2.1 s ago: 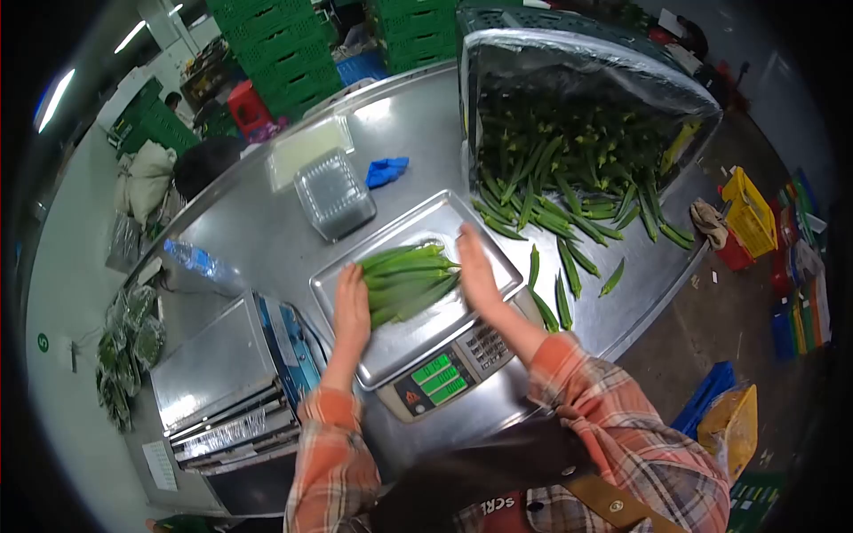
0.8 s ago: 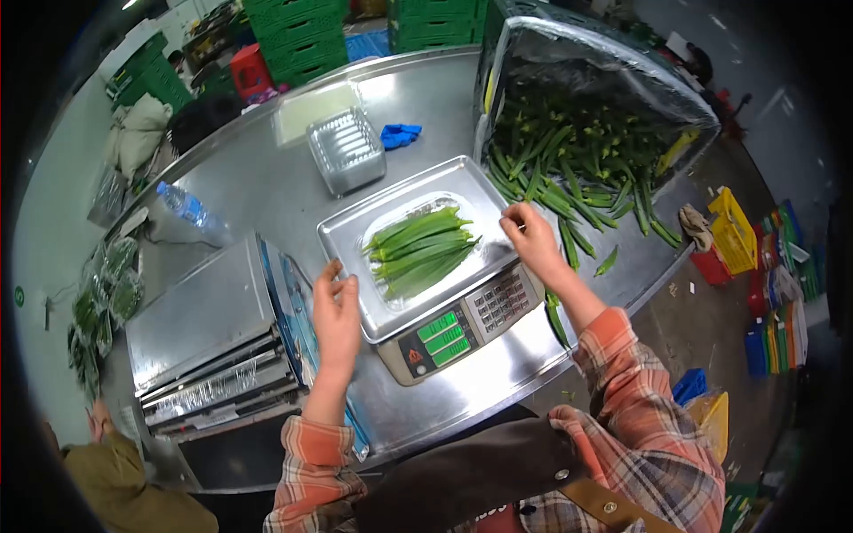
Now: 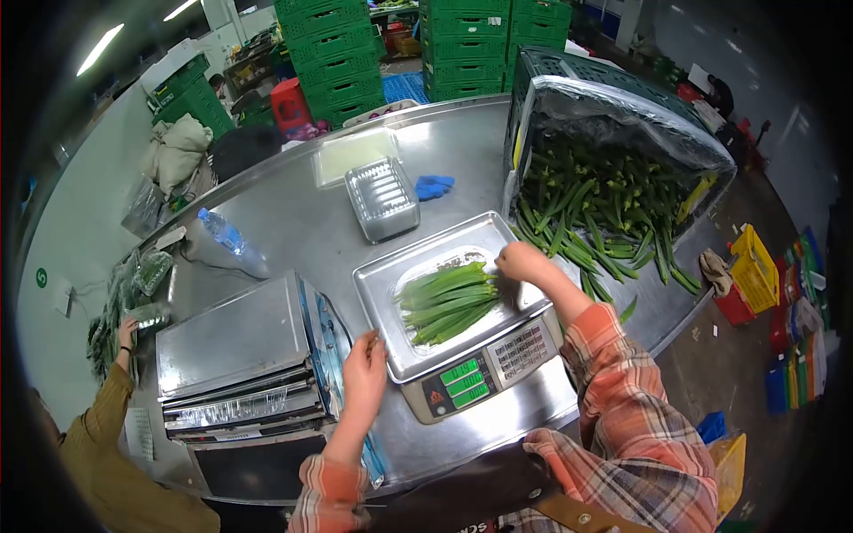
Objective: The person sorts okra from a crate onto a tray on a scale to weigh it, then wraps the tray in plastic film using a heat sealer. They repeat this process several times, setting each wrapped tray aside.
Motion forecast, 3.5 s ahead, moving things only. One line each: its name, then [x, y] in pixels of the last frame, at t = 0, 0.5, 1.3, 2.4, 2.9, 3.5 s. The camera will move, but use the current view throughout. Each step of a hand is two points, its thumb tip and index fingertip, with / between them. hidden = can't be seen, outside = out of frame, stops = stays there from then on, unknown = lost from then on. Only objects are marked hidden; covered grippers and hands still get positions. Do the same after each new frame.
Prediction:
clear tray filled with okra: [448, 302] [412, 307] [203, 357] [191, 360] stops
sheet of plastic film: hidden hidden [204, 414] [201, 413] [215, 415] [152, 402]
left hand: [381, 345]/[378, 331] [346, 334]/[336, 307] [166, 410]/[163, 411] [165, 365]/[164, 365] [176, 414]/[174, 420] [115, 390]/[122, 406]
right hand: [497, 264]/[503, 268] [465, 273]/[474, 278] [292, 389]/[297, 390] [221, 347]/[229, 346] [273, 394]/[282, 397] [191, 372]/[198, 383]

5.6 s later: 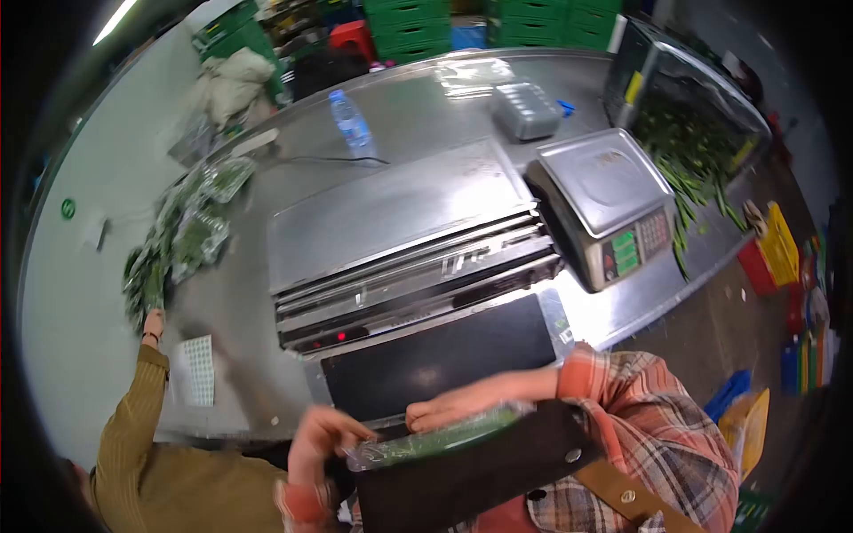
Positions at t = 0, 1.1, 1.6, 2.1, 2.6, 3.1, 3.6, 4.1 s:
small bunch of okra: hidden hidden hidden hidden hidden [715, 215] [693, 195] [697, 182]
few okra pods: hidden hidden hidden [679, 260] [679, 260] [679, 256] [677, 219] [671, 212]

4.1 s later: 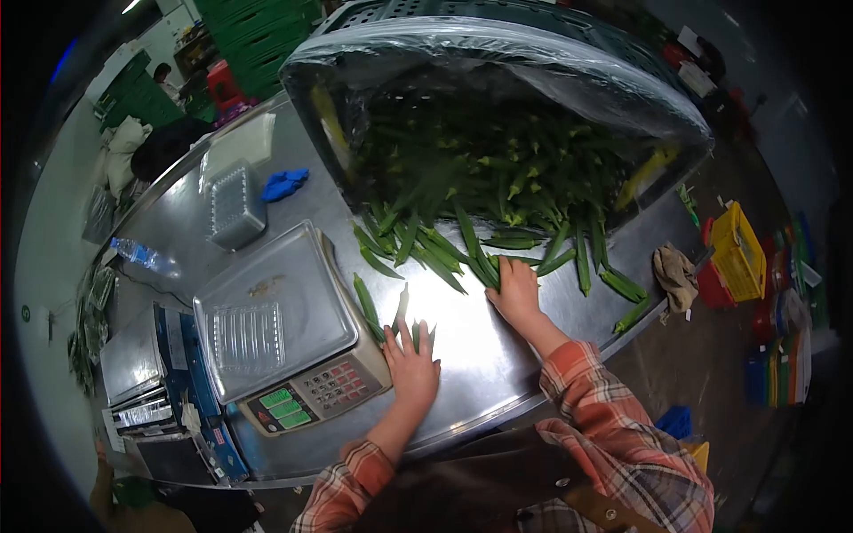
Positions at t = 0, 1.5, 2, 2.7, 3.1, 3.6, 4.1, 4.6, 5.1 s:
clear plastic tray: [245, 338] [245, 338] [245, 338] [236, 348] [236, 346] [226, 351] [226, 351] [226, 351] [249, 339]
small bunch of okra: [490, 272] [528, 307] [370, 322] [216, 355] [224, 352] [222, 353] [222, 353] [224, 353] [251, 338]
few okra pods: [414, 336] [466, 301] [265, 358] hidden hidden hidden hidden hidden hidden
single okra pod: hidden hidden [439, 407] [439, 407] [439, 407] [478, 381] [462, 381] [189, 346] hidden
left hand: [434, 358]/[421, 319] [444, 320]/[440, 271] [248, 372]/[261, 334] [193, 343]/[188, 320] [231, 364]/[212, 327] [160, 355]/[157, 330] [167, 356]/[171, 338] [189, 355]/[192, 339] [205, 355]/[200, 333]
right hand: [491, 295]/[503, 262] [521, 320]/[532, 288] [378, 354]/[377, 294] [237, 323]/[245, 289] [233, 331]/[232, 312] [510, 395]/[509, 366] [486, 388]/[486, 373] [237, 351]/[228, 329] [295, 325]/[301, 325]

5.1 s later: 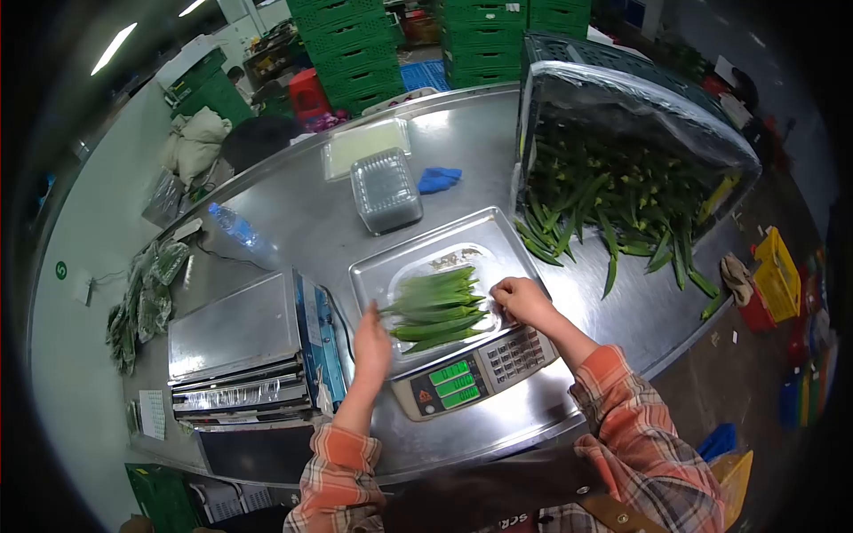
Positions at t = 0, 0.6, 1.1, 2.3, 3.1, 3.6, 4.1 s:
clear plastic tray: [435, 308] [332, 312] [215, 341] [215, 341] [199, 360] [245, 453] [246, 495]
small bunch of okra: [435, 308] [332, 312] [215, 341] [215, 341] [199, 360] [245, 453] [246, 497]
sheet of plastic film: hidden hidden [217, 397] [211, 323] [194, 359] [239, 452] [244, 493]
left hand: [378, 322]/[370, 299] [275, 344]/[261, 303] [176, 364]/[170, 346] [179, 311]/[182, 317] [169, 354]/[174, 360] [211, 454]/[219, 464] [214, 499]/[218, 492]
right hand: [495, 291]/[494, 294] [388, 291]/[394, 293] [240, 353]/[248, 349] [232, 291]/[235, 292] [208, 345]/[218, 357] [257, 450]/[274, 453] [220, 473]/[226, 474]

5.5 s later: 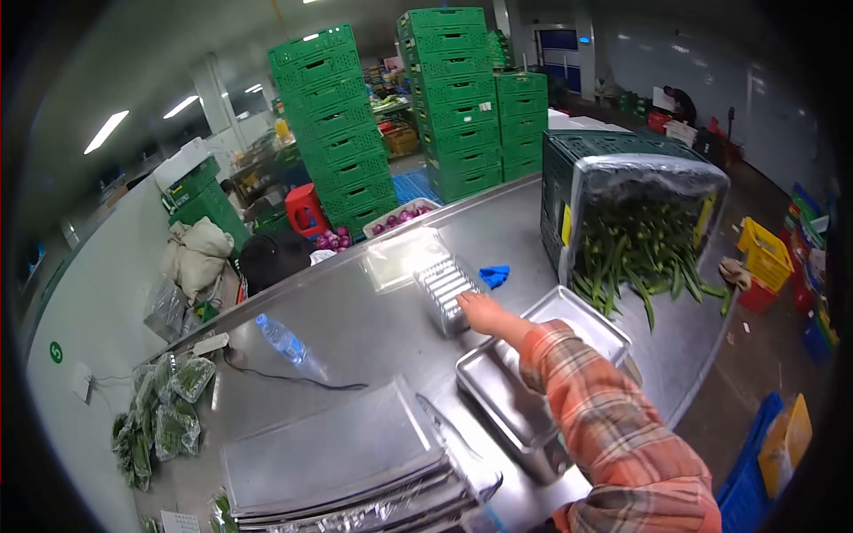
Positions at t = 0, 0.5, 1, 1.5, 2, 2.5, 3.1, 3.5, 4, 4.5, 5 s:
large bunch of okra: hidden hidden hidden hidden hidden hidden [661, 314] [664, 313] [677, 322] [674, 307] [667, 289]

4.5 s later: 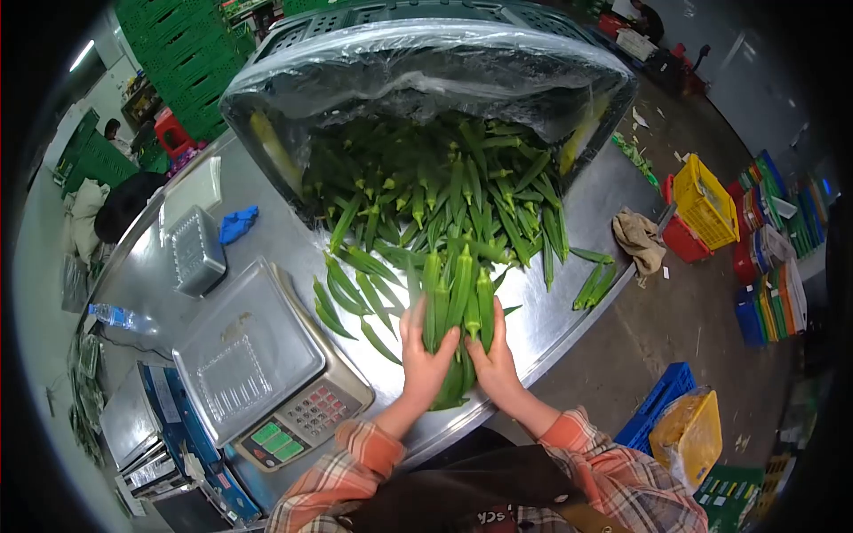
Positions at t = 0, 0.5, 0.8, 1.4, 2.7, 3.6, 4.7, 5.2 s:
large bunch of okra: [457, 300] [420, 284] [255, 318] [213, 376] [229, 375] [226, 387] [226, 387] [225, 378]
left hand: [453, 330]/[422, 298] [411, 333]/[397, 302] [286, 403]/[227, 378] [235, 398]/[191, 387] [234, 419]/[191, 371] [201, 356]/[198, 339] [199, 350]/[202, 339] [187, 350]/[189, 341]
right hand: [471, 338]/[493, 297] [429, 335]/[438, 296] [291, 376]/[282, 324] [218, 362]/[206, 353] [280, 351]/[270, 332] [256, 398]/[245, 389] [269, 379]/[273, 367] [233, 337]/[232, 332]

